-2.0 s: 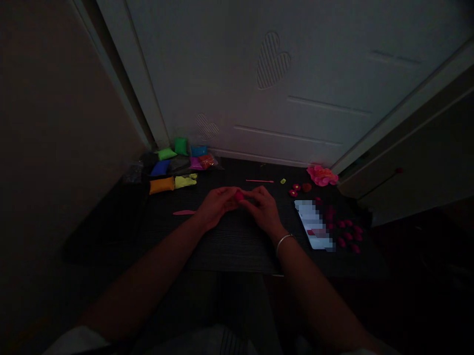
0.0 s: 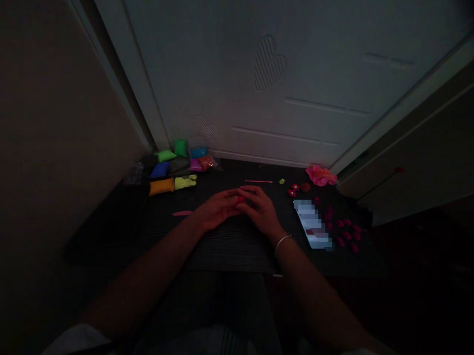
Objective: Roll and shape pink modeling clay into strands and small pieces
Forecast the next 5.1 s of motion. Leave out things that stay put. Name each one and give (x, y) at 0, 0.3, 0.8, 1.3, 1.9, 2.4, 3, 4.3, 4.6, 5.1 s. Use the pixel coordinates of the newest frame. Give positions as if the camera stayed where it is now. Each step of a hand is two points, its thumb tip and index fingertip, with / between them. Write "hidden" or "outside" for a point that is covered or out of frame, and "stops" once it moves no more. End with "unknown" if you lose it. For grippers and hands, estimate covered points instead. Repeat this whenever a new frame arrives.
left hand: (240, 201)/(243, 193) (240, 198)/(243, 194) (232, 192)/(232, 189) (232, 193)/(232, 189) (229, 191)/(230, 187) (225, 188)/(224, 184) (220, 187)/(220, 183) stops
right hand: (239, 205)/(235, 194) (240, 204)/(236, 200) (251, 191)/(247, 189) (246, 199)/(247, 194) (241, 224)/(234, 209) (243, 220)/(248, 204) (240, 206)/(245, 191) (245, 212)/(249, 197) (224, 211)/(227, 193) (224, 213)/(229, 195)

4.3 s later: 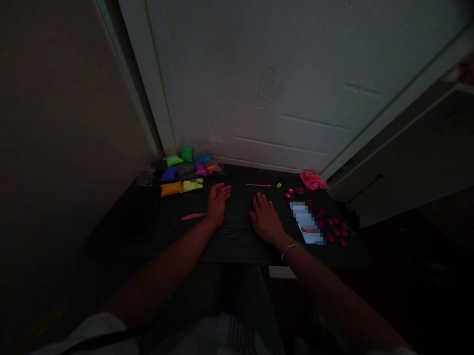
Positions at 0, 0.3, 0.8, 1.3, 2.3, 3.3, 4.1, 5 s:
left hand: (224, 188)/(225, 186) (224, 188)/(224, 186) (223, 188)/(224, 186) (224, 189)/(224, 186) (224, 188)/(224, 185) (236, 189)/(239, 191) (239, 195)/(243, 195) (245, 195)/(244, 188)
right hand: (248, 212)/(251, 199) (229, 211)/(232, 195) (230, 213)/(233, 197) (232, 218)/(234, 201) (236, 219)/(239, 203) (242, 196)/(239, 190) (243, 198)/(239, 192) (248, 195)/(244, 190)

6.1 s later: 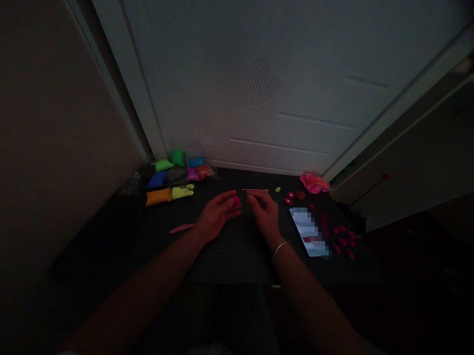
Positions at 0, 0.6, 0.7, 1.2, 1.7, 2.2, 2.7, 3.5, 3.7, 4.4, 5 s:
small lump of pink clay: (236, 200) (236, 201) (240, 230) (241, 242) (235, 202) stops
pink plastic sculpting knife: (183, 227) (183, 227) (183, 227) (187, 226) (230, 184) (257, 190) (252, 193) stops
left hand: (235, 201)/(235, 193) (234, 207)/(236, 201) (239, 226)/(243, 222) (238, 246)/(244, 241) (234, 204)/(236, 197) (237, 202)/(237, 196) (235, 203)/(230, 196) stops
right hand: (251, 197)/(248, 195) (244, 191)/(241, 192) (227, 203)/(224, 202) (206, 222)/(202, 223) (233, 197)/(230, 194) (280, 180)/(269, 184) (264, 185)/(261, 184) (258, 189)/(256, 190) (258, 189)/(256, 190) (259, 190)/(256, 191) (264, 189)/(262, 188)

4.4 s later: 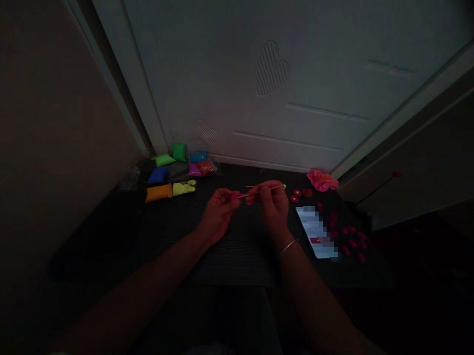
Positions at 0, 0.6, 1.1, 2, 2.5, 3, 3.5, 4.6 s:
left hand: (240, 203)/(230, 193) (239, 201)/(233, 192) (240, 203)/(232, 191) (241, 202)/(233, 192) (242, 202)/(234, 192) (241, 201)/(233, 192) (240, 201)/(232, 192) (243, 204)/(240, 198)
right hand: (264, 188)/(261, 189) (270, 186)/(268, 186) (241, 198)/(240, 196) (242, 195)/(240, 195) (242, 195)/(240, 197) (245, 193)/(242, 190) (242, 195)/(240, 196) (244, 199)/(244, 199)

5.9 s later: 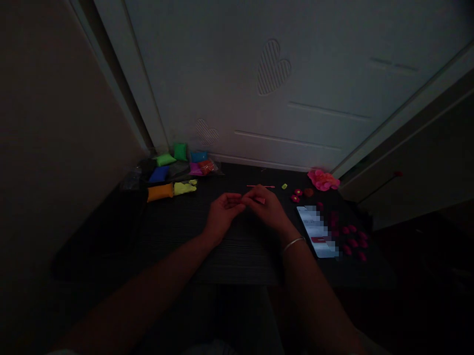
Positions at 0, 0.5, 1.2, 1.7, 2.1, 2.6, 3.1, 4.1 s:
small lump of pink clay: (243, 200) (241, 197) (240, 199) (242, 196) (245, 202) (247, 212) (246, 207) (243, 199)
pink plastic sculpting knife: (258, 199) (262, 198) (260, 203) (262, 198) (267, 200) (271, 205) (270, 204) (265, 202)
left hand: (247, 206)/(241, 198) (243, 200)/(240, 194) (243, 200)/(240, 196) (242, 199)/(241, 195) (242, 204)/(244, 196) (245, 214)/(244, 208) (244, 208)/(244, 201) (243, 201)/(241, 196)
right hand: (244, 199)/(242, 200) (246, 196)/(244, 193) (245, 200)/(238, 196) (246, 199)/(244, 191) (250, 204)/(249, 200) (253, 211)/(249, 209) (252, 205)/(248, 204) (247, 203)/(243, 196)

